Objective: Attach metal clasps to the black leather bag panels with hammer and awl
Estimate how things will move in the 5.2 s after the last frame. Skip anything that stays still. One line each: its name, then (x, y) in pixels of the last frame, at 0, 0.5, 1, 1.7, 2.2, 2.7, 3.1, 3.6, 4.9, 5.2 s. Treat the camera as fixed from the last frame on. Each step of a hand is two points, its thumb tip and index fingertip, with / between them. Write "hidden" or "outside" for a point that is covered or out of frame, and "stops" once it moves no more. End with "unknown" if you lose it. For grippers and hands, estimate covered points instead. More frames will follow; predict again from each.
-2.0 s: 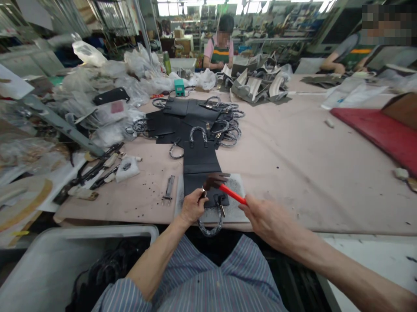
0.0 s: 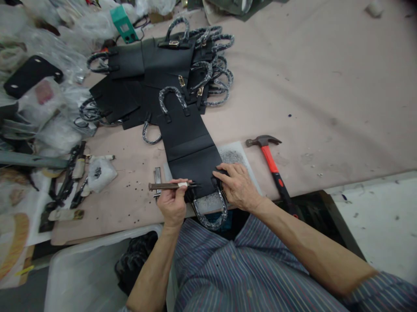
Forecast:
red and black claw hammer: (274, 170) (274, 170) (274, 170) (274, 163) (286, 159) hidden (276, 171) stops
dark two-prong metal punch: (171, 185) (186, 188) (191, 188) (197, 183) (198, 186) (199, 185) (198, 186) (199, 185) (138, 185) (138, 191)
left hand: (187, 186)/(185, 183) (199, 188)/(197, 184) (201, 187)/(201, 184) (203, 185)/(206, 182) (203, 187)/(206, 185) (204, 187)/(207, 184) (203, 187)/(206, 184) (203, 186)/(206, 182) (163, 188)/(158, 186) (156, 188)/(156, 188)
right hand: (223, 182)/(213, 175) (224, 182)/(213, 175) (224, 183)/(214, 174) (259, 174)/(259, 160) (285, 165)/(280, 179) unknown

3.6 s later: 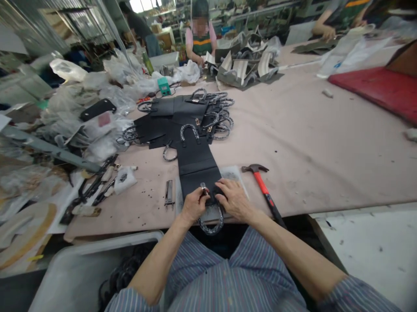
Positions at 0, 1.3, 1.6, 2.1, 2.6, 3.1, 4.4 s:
dark two-prong metal punch: (204, 189) (157, 188) (154, 195) stops
thin metal awl punch: hidden (166, 187) (166, 187) (164, 188) (194, 187) (198, 189) (203, 191)
left hand: (206, 195)/(209, 192) (173, 196)/(169, 194) (167, 195)/(167, 196) (165, 196)/(164, 196) (201, 185)/(199, 187) (203, 190)/(202, 190) (205, 194)/(207, 193)
right hand: (219, 194)/(215, 185) (216, 199)/(212, 192) (216, 199)/(212, 192) (216, 198)/(212, 191) (216, 198)/(212, 191) (216, 198)/(212, 190) (263, 193)/(263, 196)

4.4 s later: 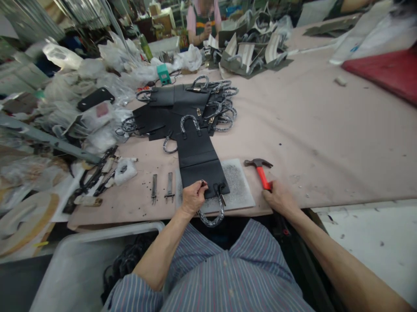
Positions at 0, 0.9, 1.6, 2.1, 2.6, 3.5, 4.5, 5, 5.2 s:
red and black claw hammer: (266, 185) (231, 189) (262, 177) (267, 186) stops
black leather bag panel with handles: (199, 162) (199, 162) (199, 162) (199, 162) (201, 167) (204, 177) (138, 223) (122, 283) (116, 305)
thin metal awl punch: (203, 184) (204, 184) (205, 188) (189, 184) (173, 179) (150, 187) stops
right hand: (264, 186)/(264, 189) (237, 188)/(244, 197) (256, 176)/(261, 192) unknown

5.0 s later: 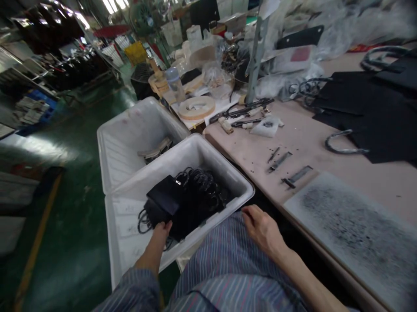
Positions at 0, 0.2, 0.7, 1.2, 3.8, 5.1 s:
black leather bag panel with handles: (214, 187) (199, 191) (173, 197) hidden hidden hidden
black leather bag panel with handles and clasp: (388, 126) (388, 126) (388, 126) (388, 126) (390, 192) (388, 206)
right hand: (245, 214)/(241, 215) (270, 221)/(267, 221) (284, 229)/(282, 227) (380, 245)/(389, 237) outside/(413, 288) (376, 281)/(353, 285)

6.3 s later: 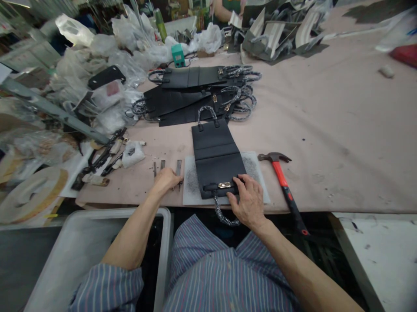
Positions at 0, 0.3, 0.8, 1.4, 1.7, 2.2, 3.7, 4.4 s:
wide metal punch with white wrap: (179, 171) (175, 169) (185, 174) (188, 179) (188, 180) (187, 177) (195, 180) (203, 181)
left hand: (182, 178)/(176, 182) (181, 174)/(176, 178) (196, 179)/(194, 175) (198, 182)/(196, 180) (199, 183)/(197, 181) (197, 181)/(195, 179) (204, 184)/(202, 182) (207, 186)/(208, 183)
right hand: (231, 193)/(233, 178) (231, 192)/(233, 178) (239, 178)/(236, 177) (228, 192)/(223, 183) (226, 191)/(224, 182) (220, 190)/(214, 183) (240, 180)/(234, 173) (279, 191)/(281, 186)

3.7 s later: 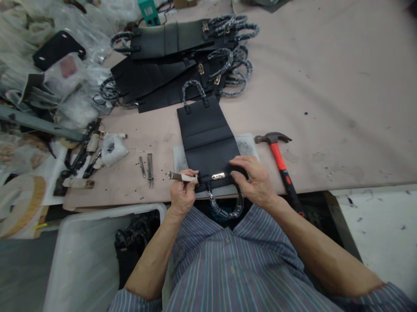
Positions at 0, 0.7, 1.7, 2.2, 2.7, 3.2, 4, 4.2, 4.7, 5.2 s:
wide metal punch with white wrap: (184, 177) (193, 177) (197, 174) (196, 175) (187, 172) (163, 169) (206, 170) (207, 170) (212, 173) (216, 176)
left hand: (195, 180)/(193, 177) (199, 180)/(200, 178) (200, 182)/(203, 179) (200, 181)/(202, 178) (195, 176)/(197, 173) (180, 171)/(182, 169) (218, 174)/(217, 170) (219, 174)/(217, 170) (224, 176)/(223, 173) (227, 178)/(226, 173)
right hand: (234, 172)/(227, 164) (276, 176)/(278, 170) unknown

